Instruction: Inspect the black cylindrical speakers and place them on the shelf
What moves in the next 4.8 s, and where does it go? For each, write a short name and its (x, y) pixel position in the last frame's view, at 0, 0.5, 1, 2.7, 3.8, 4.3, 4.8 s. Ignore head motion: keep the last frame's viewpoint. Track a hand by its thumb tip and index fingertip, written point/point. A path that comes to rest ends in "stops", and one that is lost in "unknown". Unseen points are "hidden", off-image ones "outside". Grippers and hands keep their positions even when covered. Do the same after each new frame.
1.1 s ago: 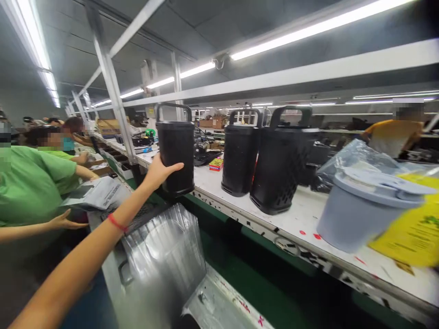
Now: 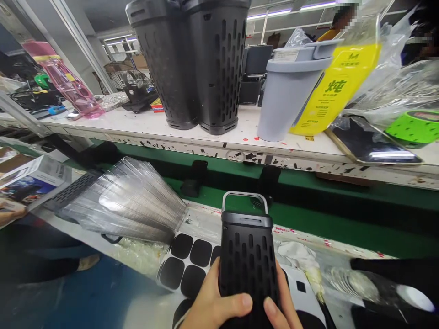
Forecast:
black cylindrical speaker with handle: (248, 272) (235, 260) (221, 245) (253, 283) (277, 265) (293, 296) (276, 273)
left hand: (251, 300)/(248, 260) (237, 272)/(236, 252) (217, 243)/(219, 234) (241, 265)/(238, 237) (263, 320)/(242, 233) outside/(238, 244) (263, 311)/(244, 240)

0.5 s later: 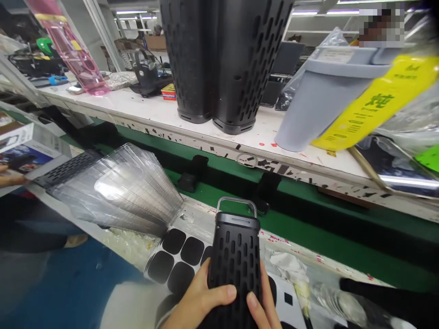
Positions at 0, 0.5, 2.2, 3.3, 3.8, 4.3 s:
black cylindrical speaker with handle: (235, 272) (219, 252) (248, 296) (277, 283) (290, 318) (275, 291)
left hand: (237, 288)/(234, 261) (217, 250)/(217, 239) (240, 277)/(236, 244) outside/(243, 242) outside/(236, 252) outside/(242, 248)

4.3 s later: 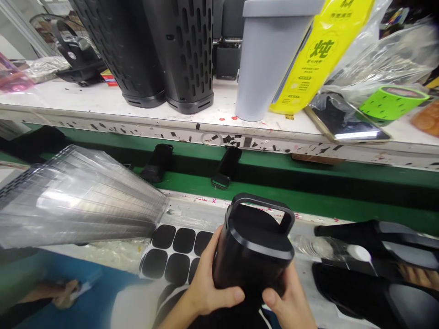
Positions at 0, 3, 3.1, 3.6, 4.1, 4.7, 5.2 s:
black cylindrical speaker with handle: (252, 258) (243, 269) (241, 256) (253, 267) (253, 269) (261, 218) (257, 180)
left hand: (239, 298)/(223, 228) (217, 263)/(232, 233) (233, 268)/(224, 221) (229, 243)/(229, 225) (230, 241)/(227, 225) (218, 241)/(217, 232) (193, 245)/(191, 241)
right hand: (261, 291)/(263, 240) (274, 254)/(265, 229) (266, 253)/(259, 226) (279, 253)/(251, 251) unknown

